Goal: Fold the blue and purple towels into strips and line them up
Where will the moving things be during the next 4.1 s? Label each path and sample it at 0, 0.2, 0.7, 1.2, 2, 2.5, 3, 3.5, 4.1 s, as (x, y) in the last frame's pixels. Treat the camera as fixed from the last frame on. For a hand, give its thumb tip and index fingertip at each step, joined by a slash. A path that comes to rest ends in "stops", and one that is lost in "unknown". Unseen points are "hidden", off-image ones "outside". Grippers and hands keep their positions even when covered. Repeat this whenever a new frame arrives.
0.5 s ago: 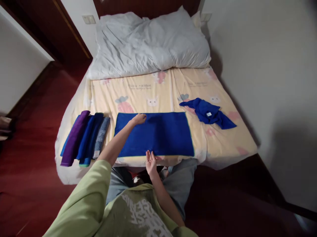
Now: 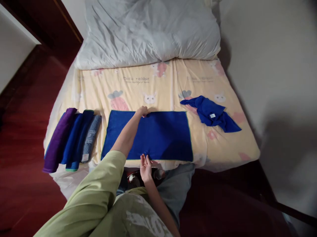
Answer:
blue towel with green trim: (148, 135) (148, 135) (147, 135) (146, 135) (147, 138) (149, 132) (119, 134) (105, 136) (122, 167)
left hand: (150, 113)/(146, 116) (150, 113)/(147, 116) (150, 112)/(146, 114) (149, 114)/(146, 116) (143, 98)/(141, 104) (76, 83)/(82, 92) outside/(14, 73) outside (25, 157)/(39, 144)
right hand: (146, 155)/(145, 156) (147, 155)/(145, 156) (147, 156)/(146, 157) (146, 157)/(145, 157) (164, 162)/(163, 162) (228, 149)/(220, 142) (256, 114)/(241, 111) (266, 105)/(248, 97) (212, 158)/(217, 150)

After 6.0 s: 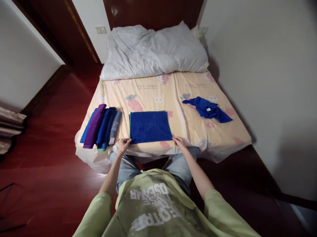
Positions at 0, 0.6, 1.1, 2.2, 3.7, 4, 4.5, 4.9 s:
blue towel with green trim: (150, 126) (150, 128) (150, 130) (148, 133) (150, 124) stops
right hand: (172, 137)/(173, 140) (174, 138)/(177, 142) (174, 141)/(177, 144) (164, 115)/(163, 116) (163, 109)/(162, 107) (153, 116)/(153, 111) (160, 116)/(161, 110) (158, 115)/(160, 110)

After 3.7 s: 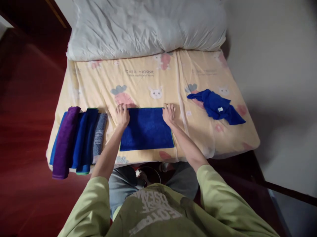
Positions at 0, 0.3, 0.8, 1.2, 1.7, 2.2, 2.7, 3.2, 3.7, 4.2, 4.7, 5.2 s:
blue towel with green trim: (146, 128) (146, 128) (146, 128) (146, 128) (146, 128) (146, 128) (146, 128) (146, 128) (145, 131) (145, 138) (146, 137) (146, 134)
left hand: (129, 111)/(128, 106) (141, 120)/(139, 112) (139, 120)/(138, 112) (140, 120)/(139, 112) (146, 134)/(146, 125) (139, 144)/(138, 134) (132, 146)/(130, 136) (120, 158)/(127, 150) (117, 163)/(126, 155) (120, 166)/(126, 160) (120, 163)/(125, 160) (118, 156)/(118, 155)
right hand: (162, 110)/(162, 106) (150, 119)/(150, 111) (159, 118)/(160, 110) (157, 118)/(159, 110) (147, 133)/(147, 124) (159, 139)/(158, 130) (163, 141)/(163, 132) (175, 152)/(169, 146) (175, 154)/(167, 150) (175, 160)/(167, 155) (175, 159)/(168, 155) (175, 150)/(172, 148)

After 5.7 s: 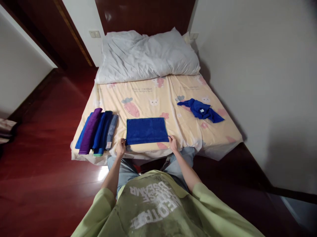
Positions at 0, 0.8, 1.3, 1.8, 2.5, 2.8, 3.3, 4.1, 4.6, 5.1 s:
blue towel with green trim: (147, 130) (146, 131) (146, 131) (146, 131) (147, 131) (146, 131) (148, 138) (147, 135) stops
left hand: (125, 140)/(125, 140) (126, 140)/(125, 141) (126, 140)/(125, 140) (126, 139)/(126, 140) (129, 146)/(132, 140) (127, 146)/(131, 141) (125, 152)/(130, 147) (126, 142)/(127, 142) stops

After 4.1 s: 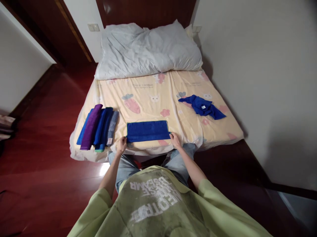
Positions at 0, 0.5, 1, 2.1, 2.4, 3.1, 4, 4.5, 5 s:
left hand: (126, 138)/(127, 138) (126, 139)/(127, 139) (127, 139)/(127, 139) (129, 143)/(133, 138) (127, 146)/(132, 142) (127, 140)/(127, 142) (127, 139)/(127, 141) (127, 139)/(127, 140) (129, 144)/(132, 140)
right hand: (170, 134)/(169, 136) (169, 135)/(169, 137) (169, 135)/(169, 136) (168, 139)/(163, 134) (171, 142)/(165, 139) (170, 136)/(171, 139) (169, 135)/(171, 138) (169, 135)/(170, 136) (170, 141)/(166, 136)

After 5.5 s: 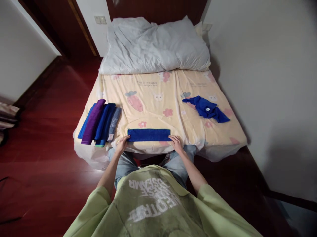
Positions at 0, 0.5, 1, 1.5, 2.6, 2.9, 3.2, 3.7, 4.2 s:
blue towel with green trim: (149, 135) (149, 133) (149, 134) (148, 133) (149, 134) (150, 133) (144, 132) (122, 127) (121, 126)
left hand: (126, 142)/(131, 136) (128, 137)/(128, 137) (127, 134)/(128, 136) (128, 132)/(127, 134) (131, 140)/(132, 134) unknown
right hand: (172, 140)/(166, 136) (171, 137)/(170, 135) (171, 132)/(170, 135) (169, 131)/(169, 134) (167, 138)/(164, 133) (169, 133)/(165, 131) (163, 121)/(159, 122) (127, 108)/(124, 110) (122, 109)/(121, 111)

